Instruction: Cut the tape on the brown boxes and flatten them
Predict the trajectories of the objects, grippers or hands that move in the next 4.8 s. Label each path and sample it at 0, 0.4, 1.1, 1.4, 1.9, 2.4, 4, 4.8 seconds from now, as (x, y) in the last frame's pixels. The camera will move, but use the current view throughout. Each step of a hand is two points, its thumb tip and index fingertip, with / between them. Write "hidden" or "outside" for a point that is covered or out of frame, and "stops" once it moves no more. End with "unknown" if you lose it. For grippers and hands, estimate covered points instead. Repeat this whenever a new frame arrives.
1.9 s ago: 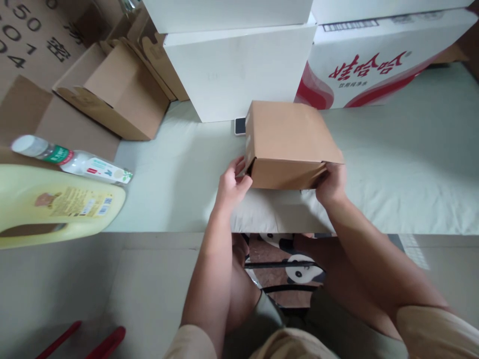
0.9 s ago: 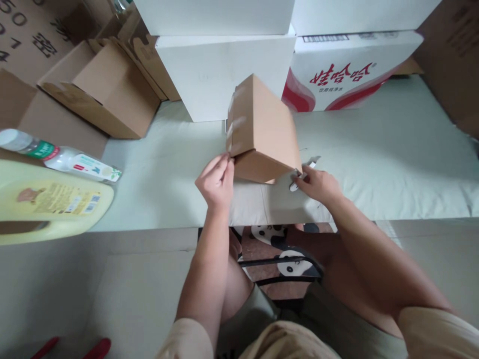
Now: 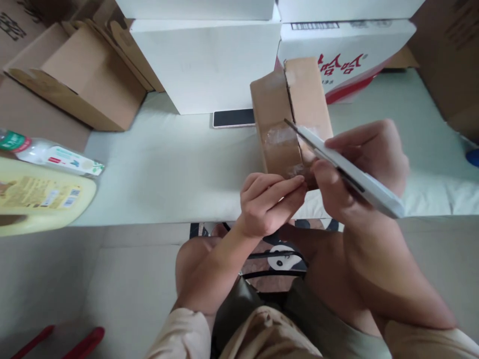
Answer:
taped brown cardboard box: (290, 120) (299, 119) (285, 121) (279, 122) (279, 122) (274, 126) (253, 142) (252, 143)
white utility knife: (347, 172) (351, 187) (337, 219) (324, 224) (383, 200) hidden hidden hidden
left hand: (300, 190)/(313, 194) (308, 192)/(319, 195) (286, 177)/(293, 180) (283, 174)/(288, 177) (280, 170)/(286, 174) (238, 152)/(234, 155) (209, 154)/(204, 148) (199, 158)/(205, 165)
right hand: (313, 163)/(322, 155) (331, 174)/(321, 165) (307, 202)/(303, 199) (299, 210)/(300, 211) (333, 182)/(322, 185) unknown

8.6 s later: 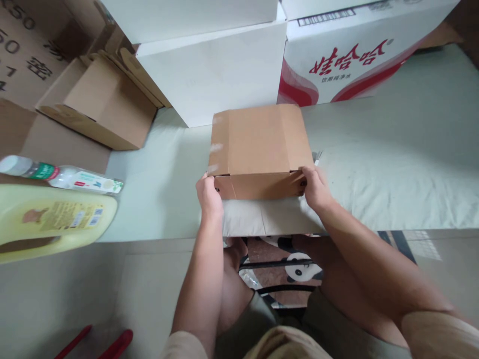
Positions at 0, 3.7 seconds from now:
taped brown cardboard box: (260, 151) (235, 160)
left hand: (212, 175)/(216, 178) (212, 163)/(215, 168)

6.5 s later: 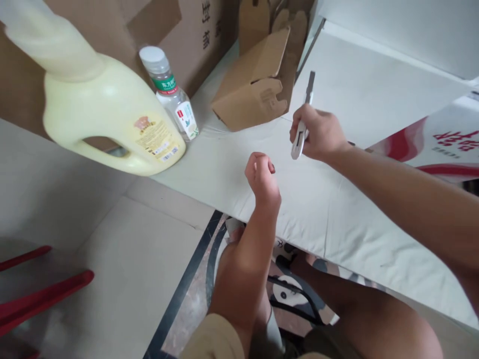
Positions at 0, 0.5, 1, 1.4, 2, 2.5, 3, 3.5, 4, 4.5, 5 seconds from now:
white utility knife: (302, 120) (292, 105) (365, 135) outside (471, 237) outside (466, 251) (464, 248) (454, 242) (450, 240) (462, 237)
taped brown cardboard box: (253, 85) (254, 85) (302, 125) (443, 205) (433, 202) (421, 216) (417, 218) (418, 220) (405, 217) (400, 217) (396, 217)
left hand: (264, 158)/(267, 169) (271, 151)/(273, 164) (237, 156)/(244, 162) (332, 164)/(322, 146) (378, 173)/(361, 145) (370, 166)/(341, 173) (364, 167)/(337, 166) (362, 168)/(337, 160) (360, 168)/(335, 159) (346, 166)/(345, 159) (337, 166)/(335, 159)
right hand: (291, 135)/(293, 126) (278, 117)/(283, 108) (335, 148)/(338, 142) (438, 209)/(478, 209) (444, 216)/(451, 209) (470, 234)/(452, 225) (461, 252)/(439, 234) outside/(434, 229) (440, 237)/(423, 224) (436, 235)/(414, 222) (448, 239)/(428, 220)

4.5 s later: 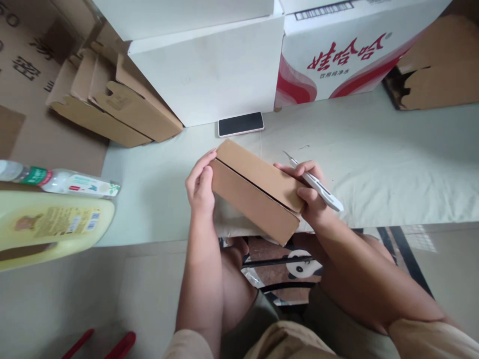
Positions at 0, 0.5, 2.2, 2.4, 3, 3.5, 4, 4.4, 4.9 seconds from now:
white utility knife: (316, 184) (318, 179) (326, 172) (330, 169) (290, 193) (378, 211) (338, 234) (321, 223) (315, 218)
taped brown cardboard box: (256, 191) (254, 193) (270, 153) (279, 163) (254, 201) stops
left hand: (210, 165)/(215, 155) (209, 166)/(212, 158) (229, 165)/(238, 187) (249, 175)/(246, 198) (207, 165)/(206, 149) (212, 164)/(215, 162) (218, 163)/(221, 163) stops
right hand: (295, 189)/(297, 178) (299, 191)/(299, 173) (306, 164)/(317, 161) (300, 168)/(314, 159) (266, 204)/(274, 185) (339, 188)/(333, 190) (304, 223)/(288, 212) (283, 215)/(281, 206) (283, 214)/(275, 204)

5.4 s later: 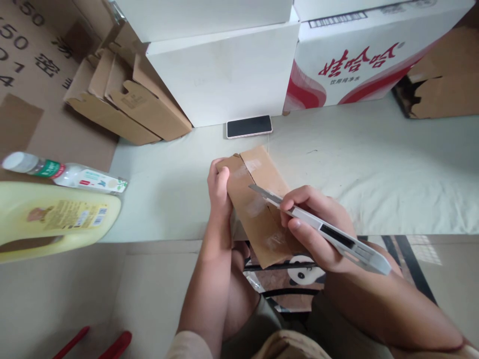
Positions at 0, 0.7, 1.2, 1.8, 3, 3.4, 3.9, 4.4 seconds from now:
white utility knife: (323, 229) (324, 232) (326, 234) (326, 234) (387, 255) (352, 289) (354, 329) (352, 318)
right hand: (284, 222)/(283, 214) (283, 224)/(283, 218) (286, 226)/(285, 221) (285, 226)/(285, 220) (325, 220)/(326, 224) (301, 248)/(312, 261) (305, 276)/(315, 295) (311, 266)/(324, 288)

